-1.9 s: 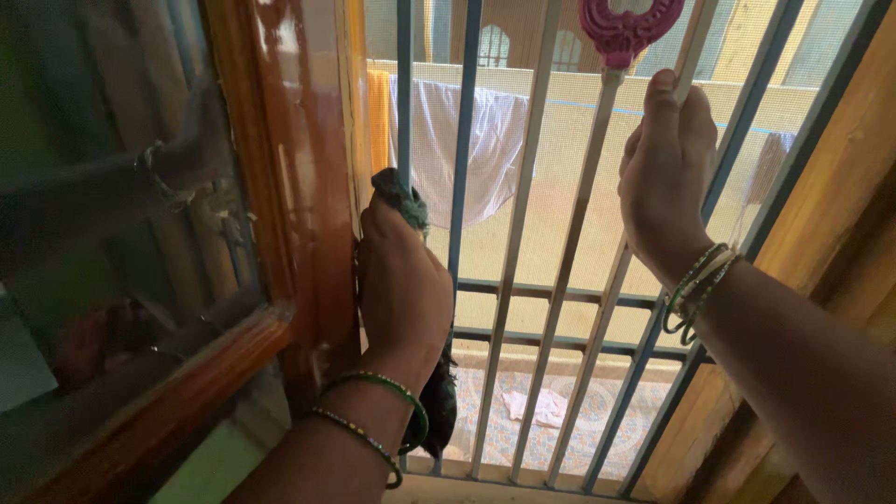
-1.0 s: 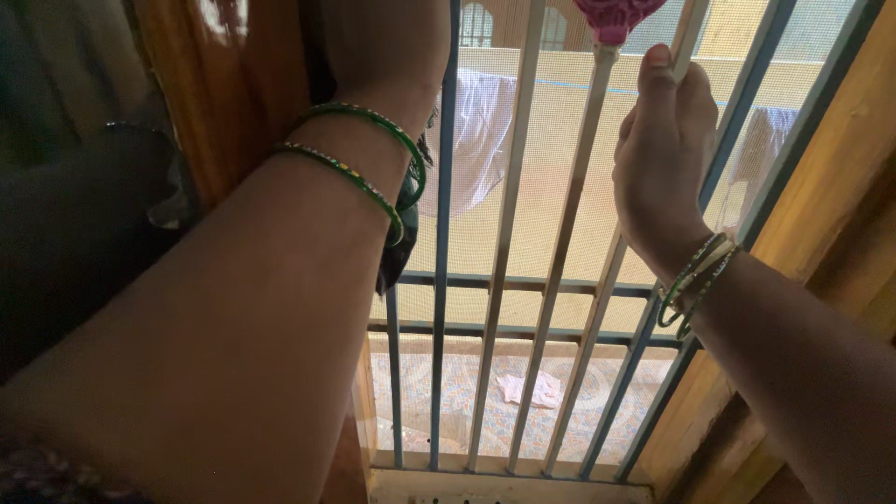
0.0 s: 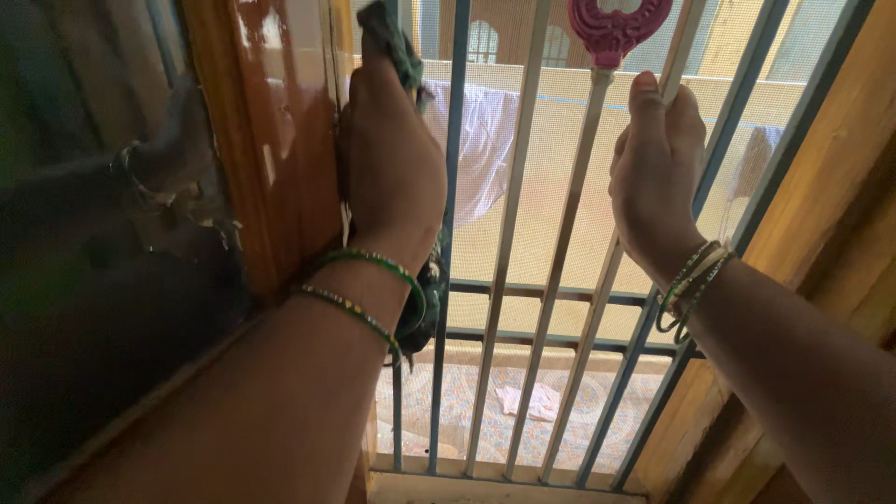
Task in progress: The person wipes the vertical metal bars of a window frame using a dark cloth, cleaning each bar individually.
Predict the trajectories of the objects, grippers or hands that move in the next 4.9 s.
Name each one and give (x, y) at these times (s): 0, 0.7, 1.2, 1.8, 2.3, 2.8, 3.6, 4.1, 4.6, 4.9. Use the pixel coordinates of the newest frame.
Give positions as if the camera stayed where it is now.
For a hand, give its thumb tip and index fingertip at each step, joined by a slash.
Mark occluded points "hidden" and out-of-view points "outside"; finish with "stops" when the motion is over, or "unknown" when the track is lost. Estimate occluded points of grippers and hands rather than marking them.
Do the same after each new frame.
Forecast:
dark green checked cloth: (395, 53) (393, 216) (407, 310) (442, 405) (452, 355) (446, 390) (430, 380) (448, 478) (435, 382) (433, 362)
left hand: (409, 97)/(387, 57) (400, 248)/(377, 207) (407, 348)/(384, 294) (417, 400)/(414, 398) (392, 327)/(416, 318) (407, 361)/(412, 351) (410, 366)/(414, 366) (398, 393)/(431, 394) (405, 374)/(411, 367) (431, 357)/(438, 358)
right hand: (647, 79)/(639, 116) (642, 76)/(637, 113) (643, 84)/(639, 114) (660, 79)/(637, 115) (654, 82)/(636, 123) (659, 107)/(630, 154) unknown

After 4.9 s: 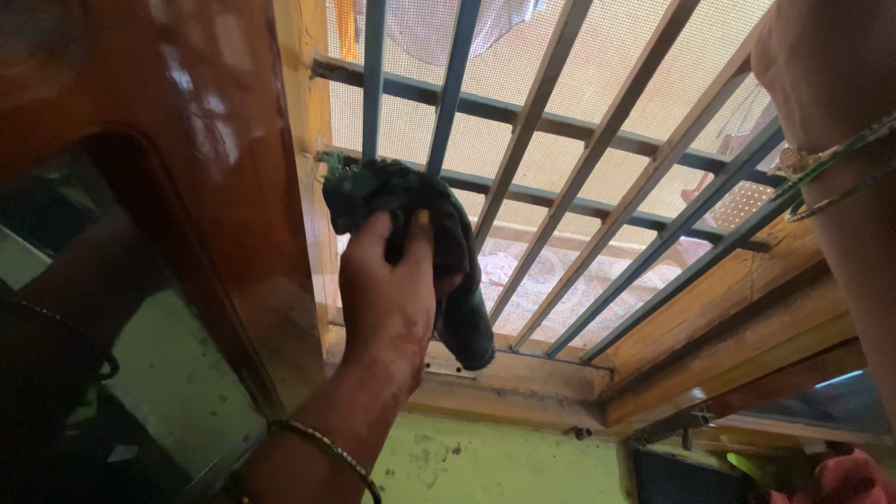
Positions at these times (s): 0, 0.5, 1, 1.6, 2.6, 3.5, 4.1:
dark green checked cloth: (427, 224) (420, 255) (338, 197) (355, 214) (382, 226) (366, 231) (365, 269)
left hand: (426, 217)/(433, 220) (378, 246)/(382, 230) (376, 230)/(342, 194) (377, 245)/(373, 219) (378, 242)/(366, 226) (382, 205)/(363, 218) (382, 258)/(367, 260)

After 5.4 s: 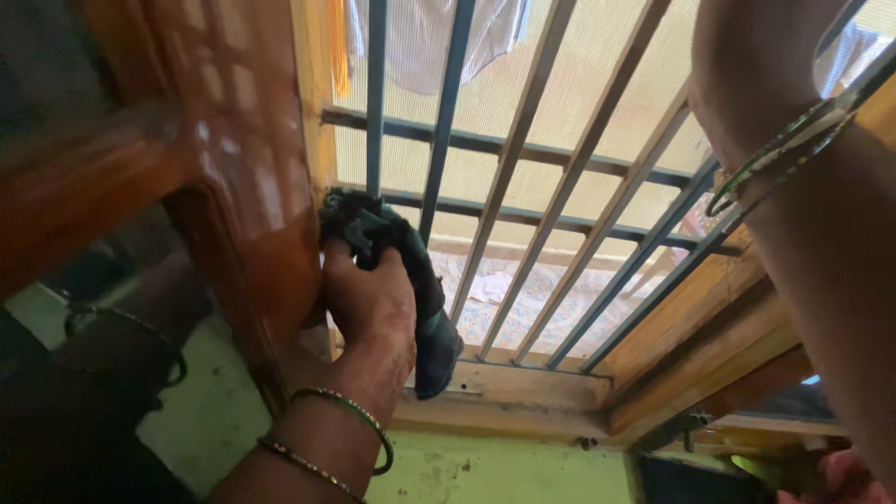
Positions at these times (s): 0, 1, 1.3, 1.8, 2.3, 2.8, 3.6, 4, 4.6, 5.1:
dark green checked cloth: (392, 245) (385, 255) (386, 257) (378, 231) (380, 255) (379, 336) (384, 230) (379, 246) (377, 275) (373, 291)
left hand: (388, 247)/(365, 224) (395, 268)/(373, 252) (392, 267)/(366, 244) (381, 242)/(372, 219) (384, 267)/(375, 250) (368, 339)/(367, 320) (386, 246)/(385, 227) (378, 263)/(379, 247) (381, 296)/(373, 282) (374, 312)/(374, 300)
right hand: outside (580, 256)/(623, 218) (560, 257)/(596, 214) (549, 235)/(565, 218) (559, 231)/(574, 226) stops

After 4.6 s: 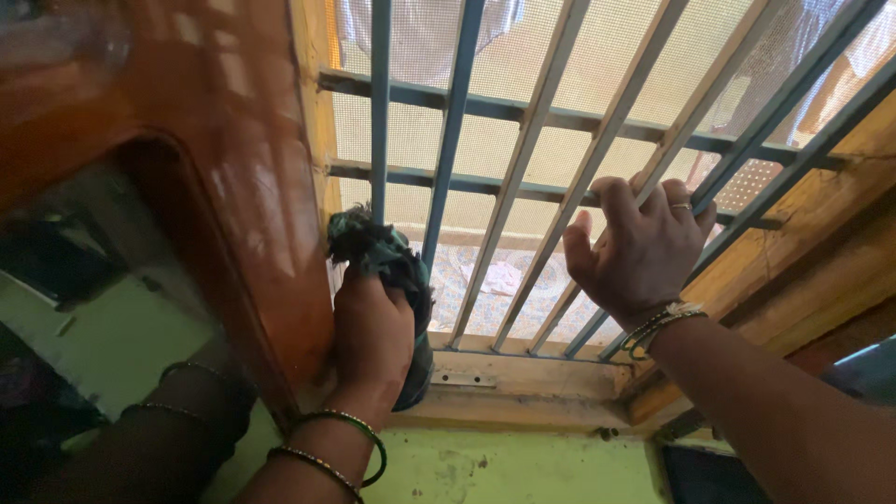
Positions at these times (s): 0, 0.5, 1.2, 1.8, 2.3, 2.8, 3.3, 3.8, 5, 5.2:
dark green checked cloth: (388, 263) (384, 280) (384, 301) (393, 219) (389, 311) (388, 295) (394, 209) (384, 299) (415, 236) (425, 240)
left hand: (392, 284)/(383, 270) (385, 301)/(384, 290) (389, 319)/(387, 315) (400, 233)/(395, 212) (396, 332)/(386, 325) (395, 301)/(395, 303) (403, 229)/(410, 231) (389, 309)/(388, 297) (334, 145)/(374, 154) (338, 134)/(370, 151)

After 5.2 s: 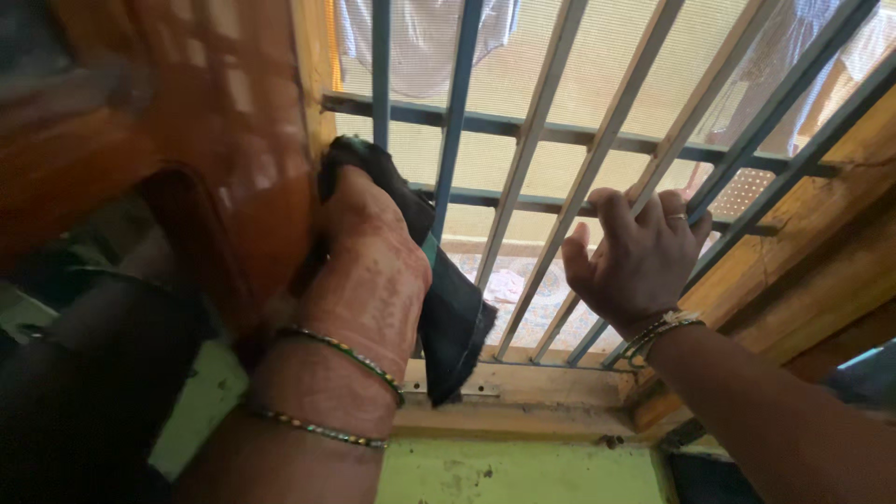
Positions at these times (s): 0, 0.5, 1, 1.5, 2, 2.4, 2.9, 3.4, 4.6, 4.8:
dark green checked cloth: (427, 252) (420, 247) (397, 249) (404, 253) (444, 241) (382, 244) (421, 194) (473, 392) (423, 305) (427, 307)
left hand: (340, 151)/(371, 166) (346, 167)/(363, 183) (441, 265)/(422, 234) (405, 243)/(410, 225) (329, 244)/(407, 238) (389, 210)/(397, 222) (435, 180)/(429, 186) (488, 203)/(460, 250) (422, 194)/(403, 198) (428, 199)/(403, 204)

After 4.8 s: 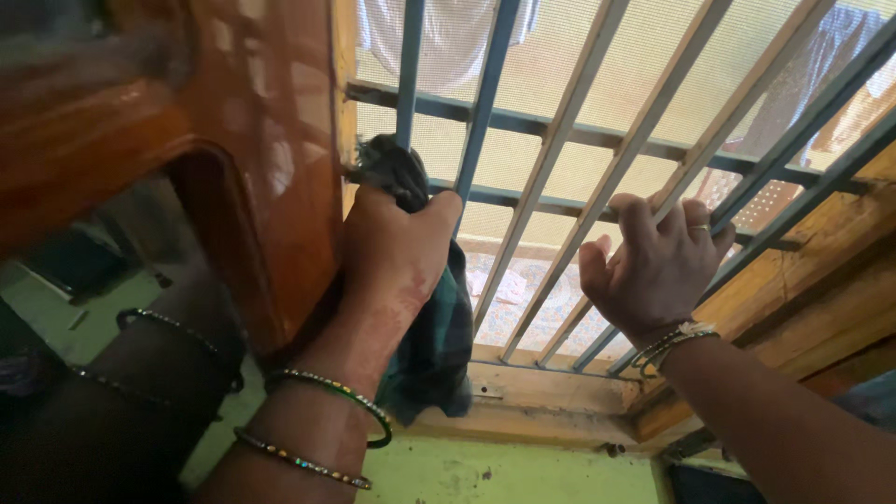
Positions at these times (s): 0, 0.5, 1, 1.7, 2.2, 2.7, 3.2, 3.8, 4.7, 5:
dark green checked cloth: (441, 308) (440, 295) (396, 207) (431, 224) (448, 232) (460, 226) (457, 220) (454, 222) (473, 216) (462, 219)
left hand: (448, 198)/(422, 202) (447, 213)/(423, 218) (444, 231)/(410, 235) (477, 267)/(445, 250) (483, 242)/(462, 222) (489, 238)/(465, 197) (484, 236)/(466, 190) (481, 250)/(450, 192) (503, 256)/(436, 179) (479, 277)/(419, 183)

